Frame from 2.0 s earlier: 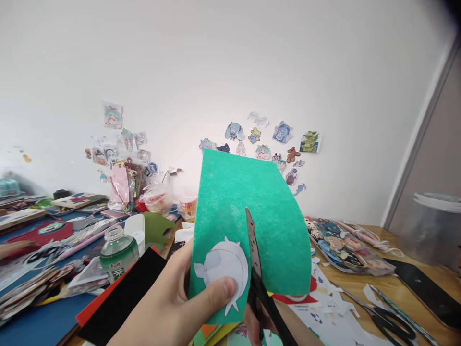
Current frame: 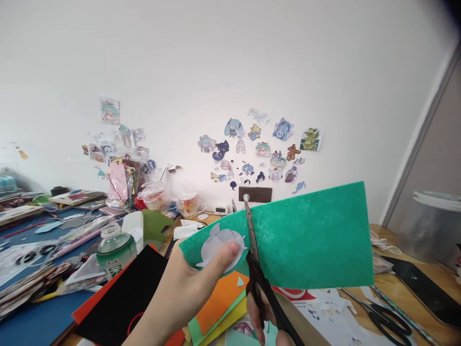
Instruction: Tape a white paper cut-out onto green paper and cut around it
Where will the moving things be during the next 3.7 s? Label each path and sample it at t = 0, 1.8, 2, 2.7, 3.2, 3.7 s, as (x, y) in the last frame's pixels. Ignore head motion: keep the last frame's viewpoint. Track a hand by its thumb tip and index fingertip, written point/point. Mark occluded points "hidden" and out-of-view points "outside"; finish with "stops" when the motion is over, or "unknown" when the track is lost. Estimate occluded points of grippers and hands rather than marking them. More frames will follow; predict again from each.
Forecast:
large black-handled scissors: (254, 264) hidden hidden (339, 216) (368, 198) (373, 197)
large green sheet: (303, 240) (287, 273) (287, 273) (252, 303) stops
white paper cut-out on green backing: (223, 249) (215, 275) (214, 274) (282, 255) (339, 290) (306, 236)
left hand: (235, 241)/(224, 264) (229, 267)/(216, 262) (230, 272)/(221, 261) (277, 246)/(270, 269) (326, 274)/(312, 280) (312, 252)/(310, 258)

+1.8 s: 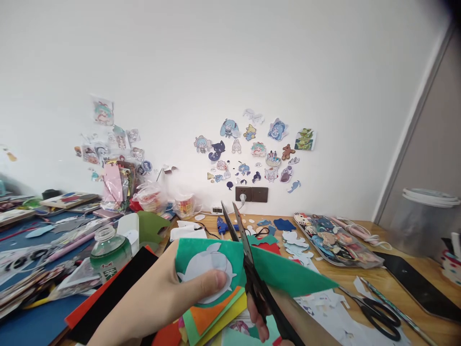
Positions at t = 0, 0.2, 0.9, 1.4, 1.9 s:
large black-handled scissors: hidden hidden (328, 214) (356, 196) (360, 194)
large green sheet: (281, 270) (280, 270) (246, 300) stops
white paper cut-out on green backing: (209, 274) (207, 273) (274, 252) (329, 284) (298, 234)
left hand: (222, 266)/(210, 261) (223, 271)/(215, 260) (270, 244)/(263, 266) (316, 270)/(303, 276) (304, 248)/(302, 255)

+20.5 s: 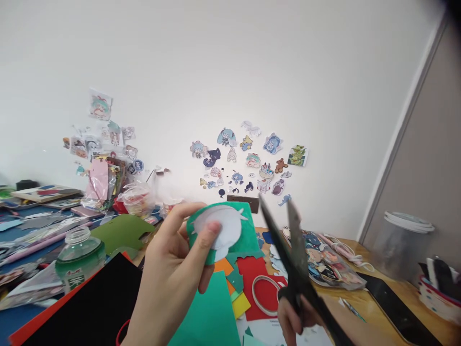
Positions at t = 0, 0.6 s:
white paper cut-out on green backing: (219, 229) (264, 278)
left hand: (220, 222)/(210, 215) (274, 255)/(266, 261)

